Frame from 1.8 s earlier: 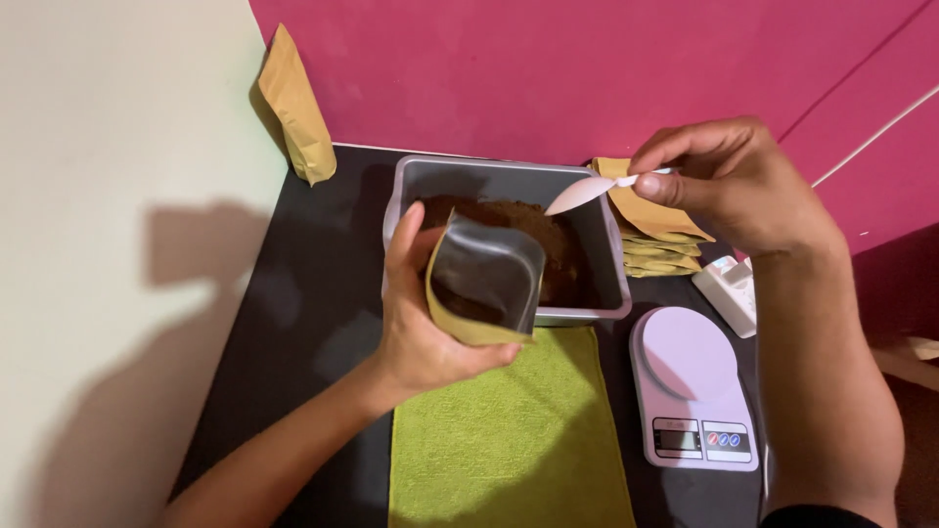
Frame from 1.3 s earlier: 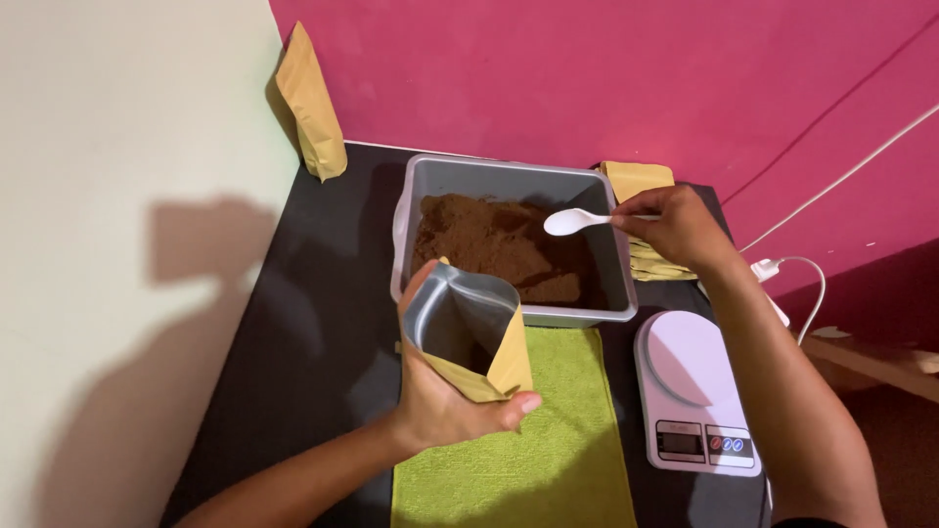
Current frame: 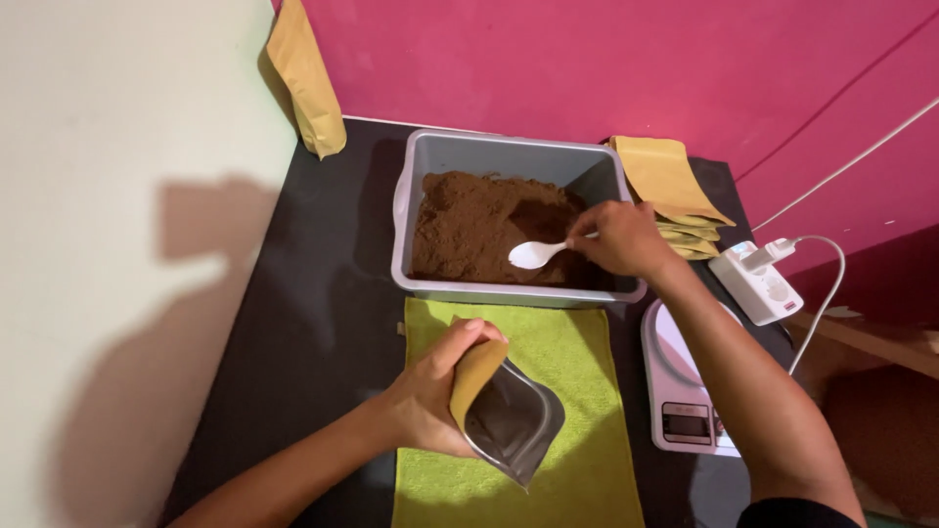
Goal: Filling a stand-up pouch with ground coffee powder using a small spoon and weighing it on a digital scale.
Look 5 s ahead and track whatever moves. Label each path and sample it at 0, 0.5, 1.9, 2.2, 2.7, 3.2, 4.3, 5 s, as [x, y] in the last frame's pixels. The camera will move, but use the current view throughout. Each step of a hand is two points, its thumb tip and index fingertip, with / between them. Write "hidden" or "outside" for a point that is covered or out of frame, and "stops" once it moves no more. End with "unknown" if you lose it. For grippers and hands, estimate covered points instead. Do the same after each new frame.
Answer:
open kraft stand-up pouch with foil lining: [503, 408] [486, 386] [462, 360] [452, 267] [451, 237] [470, 224] [474, 267] [463, 364]
small white plastic spoon: [559, 246] [570, 236] [577, 230] [586, 221] [589, 219] [602, 196] [646, 161] [527, 252]
left hand: [508, 447]/[482, 322] [493, 435]/[459, 308] [479, 425]/[439, 267] [461, 333]/[443, 174] [462, 285]/[467, 152] [478, 263]/[499, 147] [522, 318]/[398, 193] [506, 427]/[439, 297]
right hand: [573, 241]/[575, 246] [578, 232]/[582, 239] [593, 233]/[584, 224] [599, 225]/[591, 215] [604, 221]/[598, 214] [620, 200]/[615, 194] [674, 166]/[668, 147] [543, 252]/[541, 248]

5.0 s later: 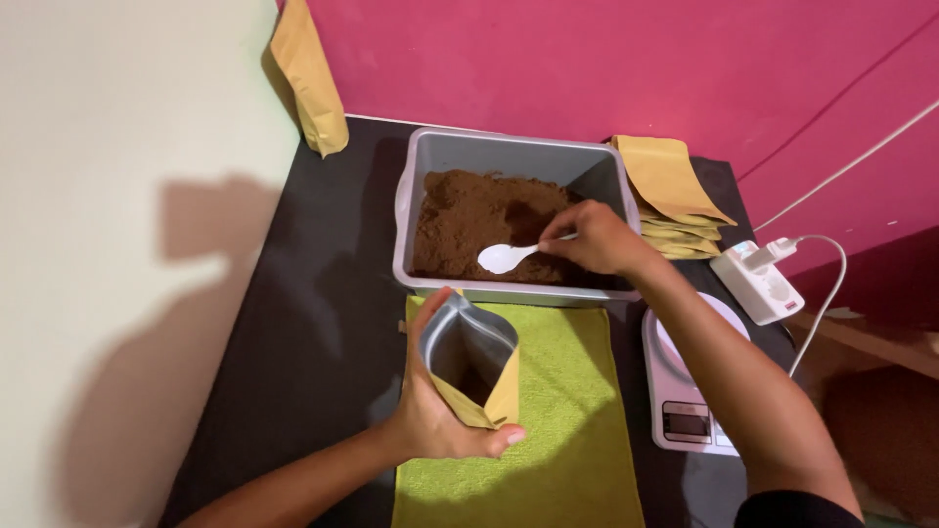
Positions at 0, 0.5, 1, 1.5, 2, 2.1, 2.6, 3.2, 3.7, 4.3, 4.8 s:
open kraft stand-up pouch with foil lining: [471, 361] [491, 370] [479, 370] [474, 359] [478, 351] [481, 349] [474, 334] [464, 270] [459, 243] [494, 212] [488, 202]
small white plastic spoon: [531, 249] [523, 232] [557, 231] [583, 217] [585, 217] [577, 232] [566, 246] [578, 226] [594, 209] [582, 169] [587, 140]
left hand: [514, 424]/[446, 293] [511, 428]/[463, 296] [501, 436]/[452, 292] [493, 420]/[447, 284] [497, 409]/[452, 273] [500, 408]/[454, 272] [491, 392]/[443, 258] [472, 330]/[429, 183] [468, 291]/[471, 157] [512, 255]/[513, 115] [517, 258]/[444, 95]
right hand: [547, 250]/[545, 245] [538, 225]/[539, 231] [578, 225]/[572, 232] [605, 214]/[602, 221] [601, 213]/[603, 221] [593, 224]/[589, 233] [567, 244]/[570, 247] [586, 226]/[582, 222] [612, 213]/[603, 206] [580, 188]/[570, 178] [637, 144]/[634, 134]

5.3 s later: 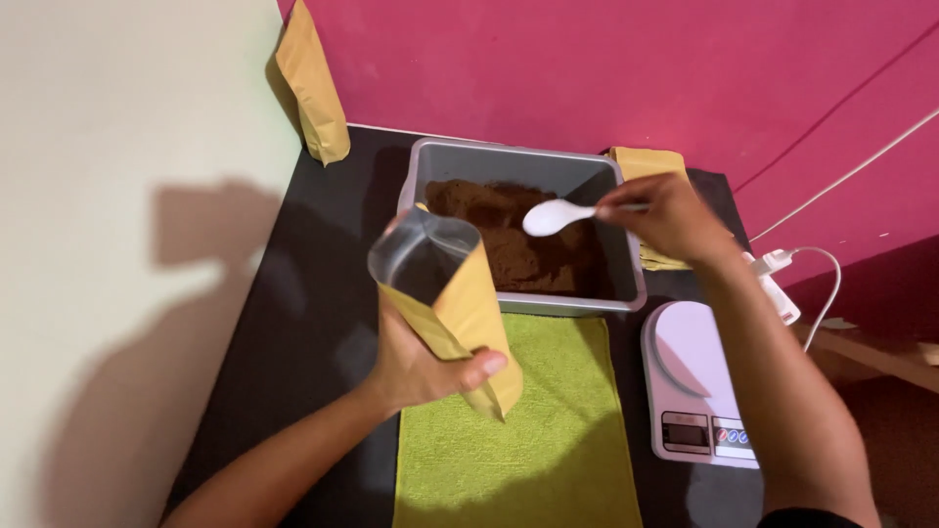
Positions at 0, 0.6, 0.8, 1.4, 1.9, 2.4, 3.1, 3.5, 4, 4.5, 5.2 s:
open kraft stand-up pouch with foil lining: [448, 301] [493, 404] [488, 400] [491, 406] [477, 394] [469, 319] [469, 251] [489, 240] [466, 257] [432, 362] [505, 390]
small white plastic spoon: [587, 213] [533, 242] [536, 248] [542, 262] [560, 251] [551, 250] [619, 181] [580, 188] [625, 151] [563, 253] [565, 254]
left hand: [495, 351]/[423, 222] [515, 451]/[461, 320] [508, 451]/[456, 319] [504, 461]/[466, 323] [501, 444]/[453, 307] [489, 382]/[437, 239] [495, 284]/[486, 160] [520, 270]/[503, 142] [492, 310]/[424, 159] [486, 396]/[387, 292] [541, 387]/[444, 328]
right hand: [606, 216]/[602, 210] [548, 244]/[552, 242] [554, 244]/[554, 247] [557, 262]/[557, 264] [566, 248]/[570, 252] [559, 250]/[559, 249] [634, 184]/[630, 180] [579, 206]/[568, 193] [652, 152]/[648, 151] [572, 232]/[587, 220] [528, 405]/[523, 409]

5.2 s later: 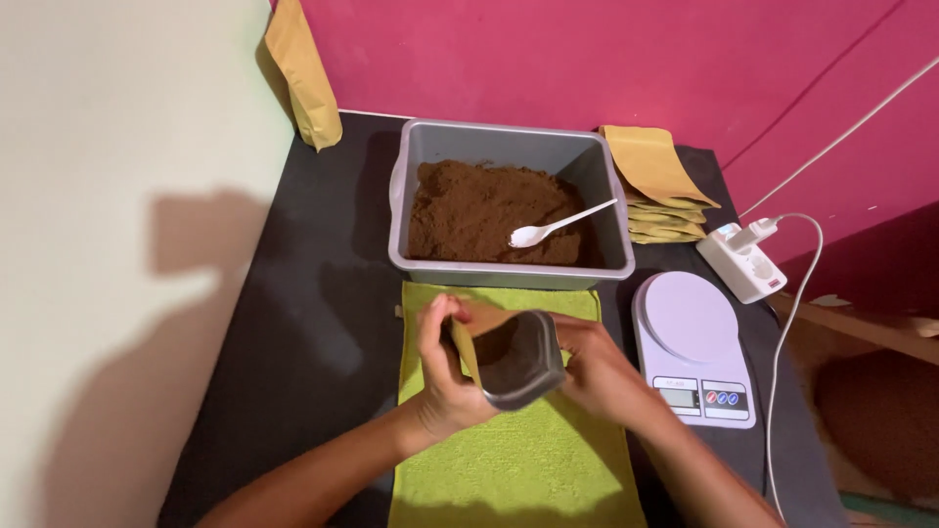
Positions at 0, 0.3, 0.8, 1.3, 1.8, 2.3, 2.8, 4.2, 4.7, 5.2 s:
open kraft stand-up pouch with foil lining: [503, 352] [522, 371] [544, 403] [554, 408] [555, 445] [544, 362] [519, 443] [449, 292] [419, 265] [420, 242]
left hand: [538, 348]/[442, 292] [518, 447]/[490, 351] [475, 394]/[480, 385] [477, 402]/[483, 393] [470, 415]/[485, 398] [476, 376]/[474, 375] [526, 506]/[486, 359] [483, 351]/[419, 235] [462, 327]/[386, 214] [460, 298]/[388, 183]
right hand: [526, 367]/[521, 370] [549, 360]/[527, 353] [556, 394]/[549, 380] [578, 412]/[572, 390] [570, 402]/[560, 393] [551, 392]/[539, 383] [560, 454]/[548, 435] [577, 230]/[574, 213] [572, 204]/[572, 204] [564, 211]/[561, 208]

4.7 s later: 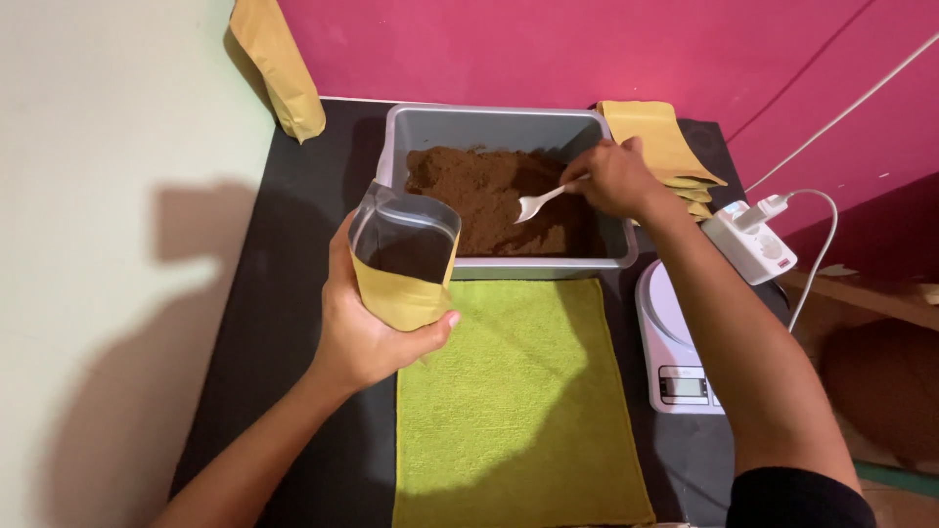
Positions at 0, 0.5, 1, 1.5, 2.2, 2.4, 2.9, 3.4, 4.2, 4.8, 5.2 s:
open kraft stand-up pouch with foil lining: [405, 261] [405, 237] [431, 196] [461, 171] [438, 170] [433, 172] [418, 209] [454, 302] [471, 319] [514, 377] [550, 421]
small white plastic spoon: [552, 194] [549, 198] [580, 165] [592, 99] [589, 96] [604, 110] [552, 191] [543, 195] stops
left hand: [454, 324]/[368, 208] [449, 294]/[368, 176] [447, 247]/[416, 119] [461, 216]/[450, 96] [444, 214]/[423, 88] [441, 218]/[416, 91] [456, 292]/[382, 111] [518, 348]/[422, 252] [508, 385]/[454, 288] [455, 372]/[462, 347] [468, 387]/[482, 377]
right hand: [568, 189]/[568, 188] [559, 196]/[556, 193] [607, 166]/[600, 160] [627, 96]/[621, 84] [625, 106]/[623, 98] [642, 118]/[637, 112] [581, 177]/[578, 160] [729, 271]/[740, 263] [719, 380]/[760, 356] [533, 412]/[528, 401] [570, 393]/[560, 389]

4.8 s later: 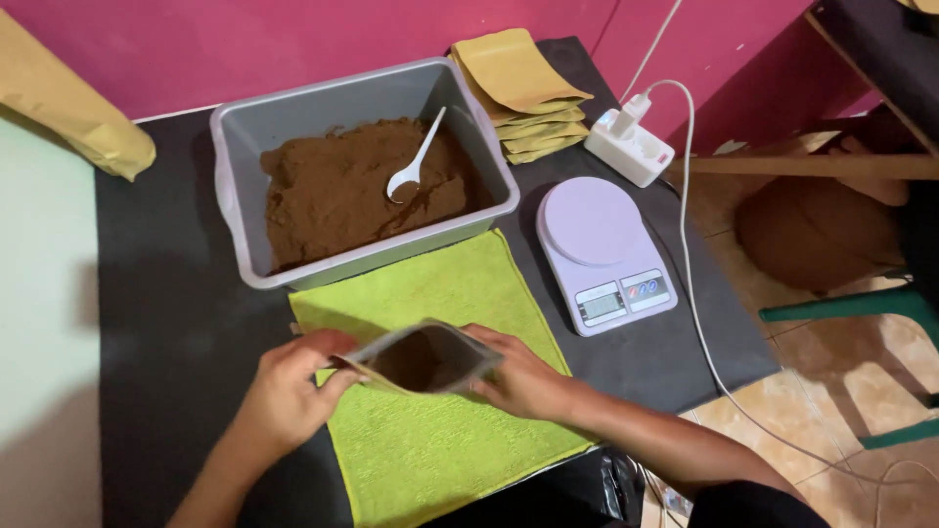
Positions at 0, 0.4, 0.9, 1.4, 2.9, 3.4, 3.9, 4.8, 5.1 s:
open kraft stand-up pouch with foil lining: [420, 361] [445, 397] [443, 393] [441, 392] [542, 264] [657, 154] [672, 170] stops
left hand: [357, 377]/[356, 350] [370, 390]/[377, 377] [391, 374]/[395, 383] [393, 379]/[402, 380] [457, 312]/[459, 320] [576, 209]/[574, 210] [546, 207]/[551, 171] [251, 122]/[224, 85] [632, 251]/[584, 161]
right hand: [454, 386]/[446, 377] [478, 358]/[468, 357] [491, 348]/[484, 358] [495, 353]/[483, 359] [556, 302]/[549, 289] [652, 204]/[653, 202] [663, 215]/[680, 180] [740, 193]/[751, 171] [690, 211]/[693, 189]

